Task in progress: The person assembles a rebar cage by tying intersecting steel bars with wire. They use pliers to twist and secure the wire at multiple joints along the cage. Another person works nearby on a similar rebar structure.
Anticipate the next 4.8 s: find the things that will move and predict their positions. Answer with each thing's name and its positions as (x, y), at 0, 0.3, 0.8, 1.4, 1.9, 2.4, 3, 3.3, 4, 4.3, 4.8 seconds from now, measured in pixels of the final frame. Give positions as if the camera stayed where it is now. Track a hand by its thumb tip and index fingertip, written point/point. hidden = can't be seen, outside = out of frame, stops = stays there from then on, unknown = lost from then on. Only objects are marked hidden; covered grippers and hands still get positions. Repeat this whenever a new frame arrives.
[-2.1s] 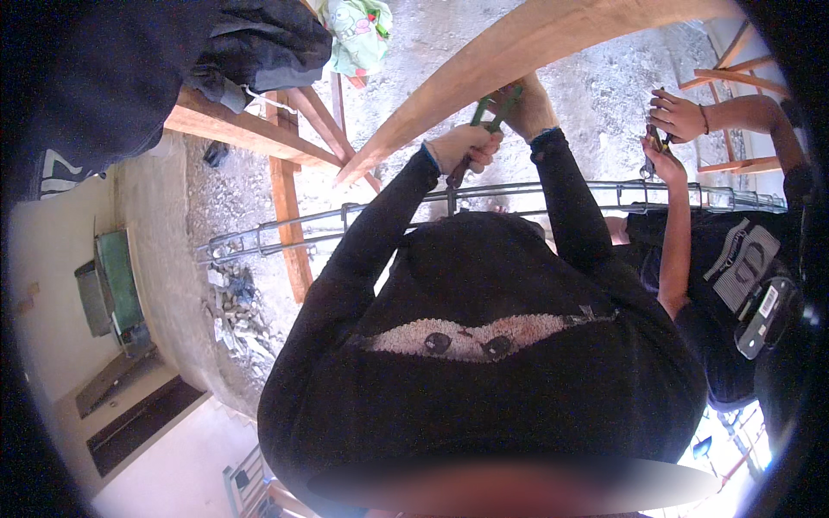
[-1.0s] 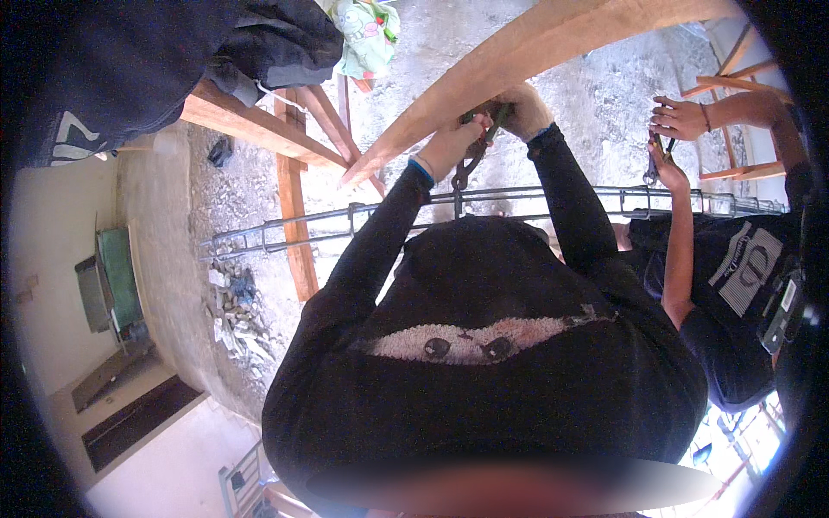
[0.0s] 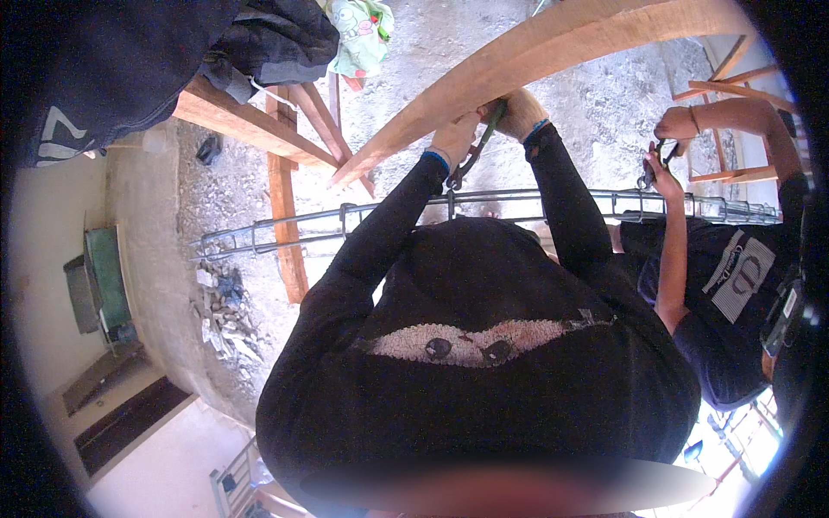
left hand: (474, 115)/(478, 125) (478, 109)/(478, 126) (461, 142)/(461, 148) (435, 204)/(438, 194) (423, 188)/(427, 182) (428, 192)/(429, 186) (425, 185)/(428, 178) (424, 191)/(415, 191) (451, 174)/(447, 172) (463, 175)/(463, 174) (456, 149)/(449, 148)
right hand: (481, 98)/(473, 89) (494, 96)/(481, 90) (512, 97)/(490, 94) (520, 93)/(498, 87) (526, 101)/(504, 94) (533, 107)/(515, 96) (538, 118)/(526, 106) (543, 110)/(529, 97) (537, 103)/(512, 95) (521, 100)/(490, 99) (499, 84)/(470, 89)

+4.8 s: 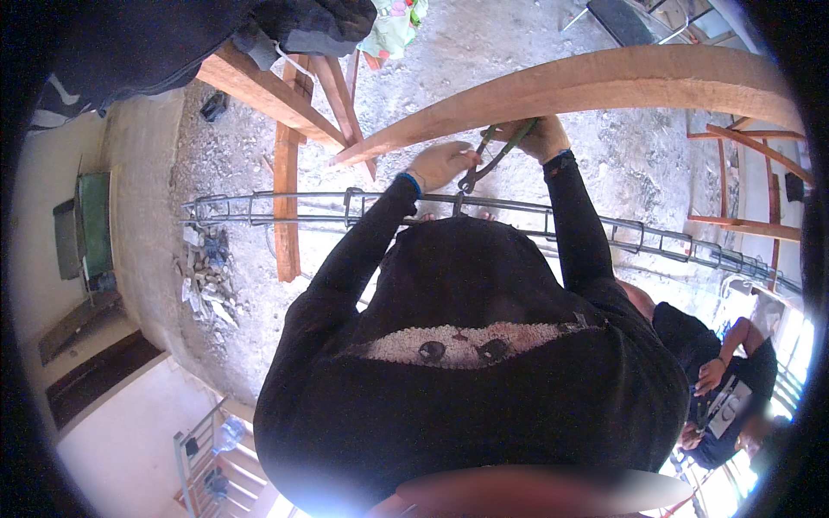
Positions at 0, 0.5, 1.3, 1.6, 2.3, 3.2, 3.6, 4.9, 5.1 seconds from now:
green-handled pliers: (487, 155) (485, 155) (485, 155) (487, 142) (485, 144) (497, 128) (485, 150) (505, 209) (502, 240)
thin tie wire: hidden hidden hidden hidden hidden hidden hidden (538, 161) (549, 206)
left hand: (473, 151)/(464, 147) (485, 145)/(485, 155) (485, 141)/(485, 147) (508, 161)/(488, 123) (503, 149)/(503, 151) (511, 139)/(495, 118) (509, 128)/(509, 142) (520, 198)/(544, 218) (521, 236)/(536, 264)
right hand: (529, 95)/(498, 93) (515, 104)/(499, 119) (522, 87)/(499, 81) (486, 111)/(491, 95) (503, 98)/(496, 94) (494, 84)/(499, 69) (504, 95)/(504, 82) (578, 190)/(576, 178) (578, 242)/(562, 219)

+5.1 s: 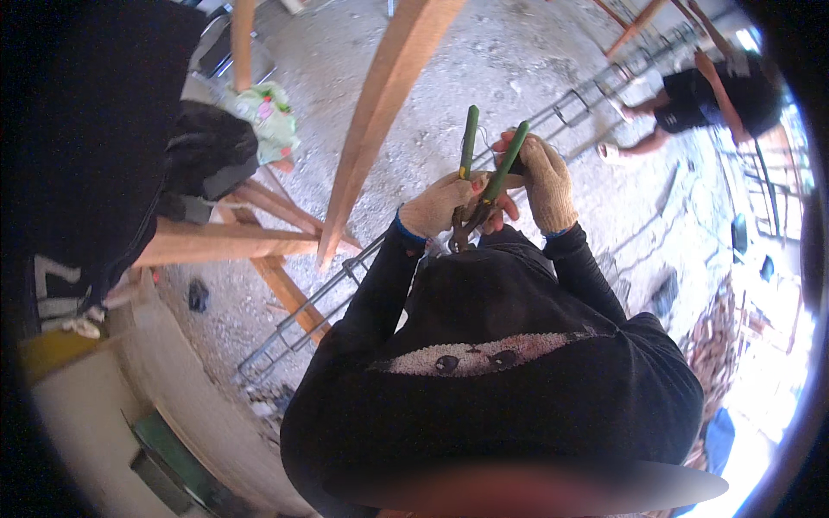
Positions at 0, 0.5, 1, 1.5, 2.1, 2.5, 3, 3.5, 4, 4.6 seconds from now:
green-handled pliers: (477, 194) (536, 267) (524, 225) (555, 272) (483, 303) (418, 315) (336, 358) (323, 298) (315, 294) (340, 293)
thin tie wire: (487, 140) (530, 188) (569, 240) (555, 247) (561, 226) (540, 234) (485, 210) (483, 186) (519, 190) (541, 189)
left hand: (484, 177)/(519, 188) (515, 261)/(518, 277) (466, 180)/(476, 182) (467, 219)/(508, 234) (405, 305)/(418, 259) (381, 288)/(376, 250) (290, 376)/(299, 378) (299, 333)/(298, 320) (286, 341)/(288, 318) (295, 335)/(302, 319)
right hand: (531, 142)/(506, 140) (564, 194)/(538, 194) (637, 237)/(621, 235) (603, 218)/(595, 219) (634, 199)/(629, 198) (597, 178)/(586, 180) (500, 144)/(493, 147) (502, 116)/(494, 122) (536, 121)/(530, 132) (562, 125)/(557, 133)

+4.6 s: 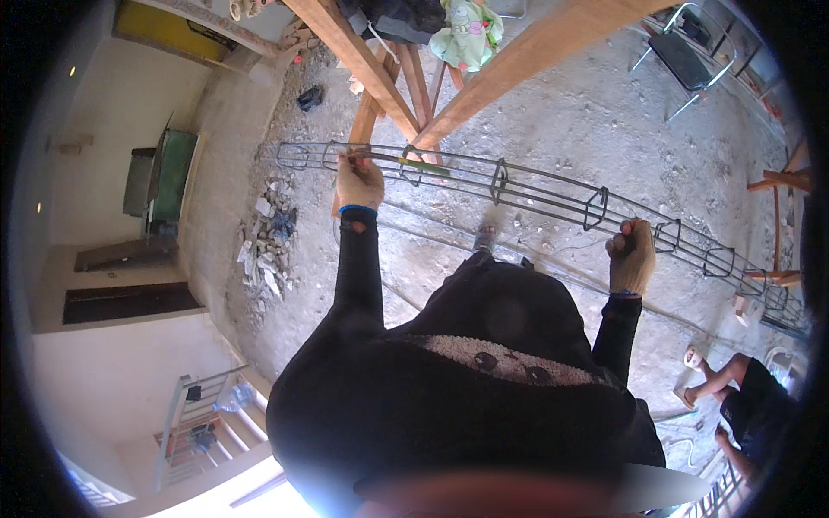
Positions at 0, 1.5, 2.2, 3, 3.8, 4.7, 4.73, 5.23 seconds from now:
green-handled pliers: (389, 159) (434, 181) (510, 245) stops
thin tie wire: (580, 246) (580, 245) (604, 271) (609, 277) (555, 282) (551, 257) stops
left hand: (336, 155)/(351, 150) (403, 181)/(424, 181) (525, 226)/(537, 235) (521, 229)/(531, 246) (520, 283)/(546, 254) (513, 197)/(517, 193) (500, 183)/(507, 181) (462, 156)/(474, 149)
right hand: (641, 222)/(632, 223) (661, 247)/(653, 245) (674, 307)/(666, 297) (667, 337)/(654, 319) (618, 281)/(606, 282) (586, 289)/(575, 276) (586, 288)/(576, 275) (601, 277)/(598, 267)

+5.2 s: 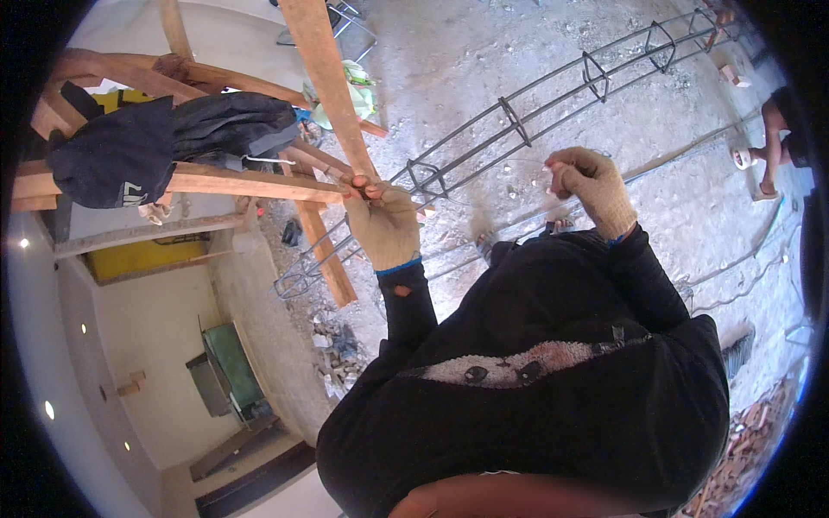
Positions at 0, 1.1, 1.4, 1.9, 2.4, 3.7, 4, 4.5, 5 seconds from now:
thin tie wire: (484, 197) (483, 180) (476, 179) (482, 181) (484, 180) (492, 203) (493, 206) (500, 213) (496, 212)
left hand: (342, 193)/(350, 180) (374, 184)/(377, 175) (361, 189)/(368, 176) (370, 192)/(378, 184) (360, 204)/(368, 198) (393, 208)/(416, 185) (402, 227)/(416, 199) (408, 242)/(419, 198) (407, 230)/(416, 208)
right hand: (555, 169)/(548, 164) (532, 198)/(532, 184) (534, 200)/(527, 173) (538, 197)/(539, 187) (537, 181)/(547, 182) (537, 204)/(533, 219) (536, 208)/(536, 229) (534, 202)/(536, 218) (533, 204)/(532, 212)

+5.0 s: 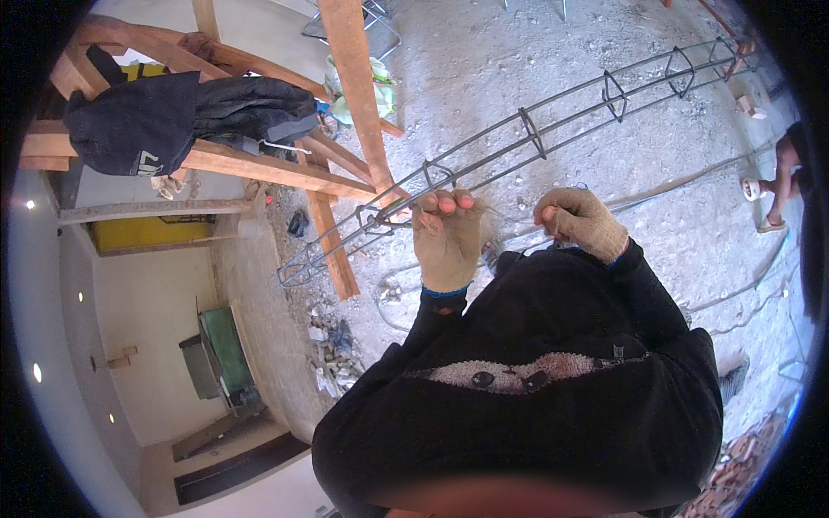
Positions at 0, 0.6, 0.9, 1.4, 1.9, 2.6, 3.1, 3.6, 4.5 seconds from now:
thin tie wire: (508, 218) (485, 219) (503, 216) (488, 242) (471, 263) (477, 223) (487, 205) (498, 205) (566, 198)
left hand: (420, 226)/(431, 206) (412, 195)/(419, 191) (420, 200)/(424, 194) (398, 207)/(400, 196) (383, 227)/(389, 222) (373, 217)/(379, 215) (394, 217)/(403, 221) (433, 212)/(443, 213) (546, 169)/(552, 168)
right hand: (544, 214)/(541, 222) (519, 231)/(515, 221) (525, 223)/(528, 217) (519, 257)/(521, 257) (509, 269)/(507, 269) (567, 174)/(543, 188) (578, 169)/(554, 139) (544, 179)/(531, 169) (582, 203)/(581, 201)

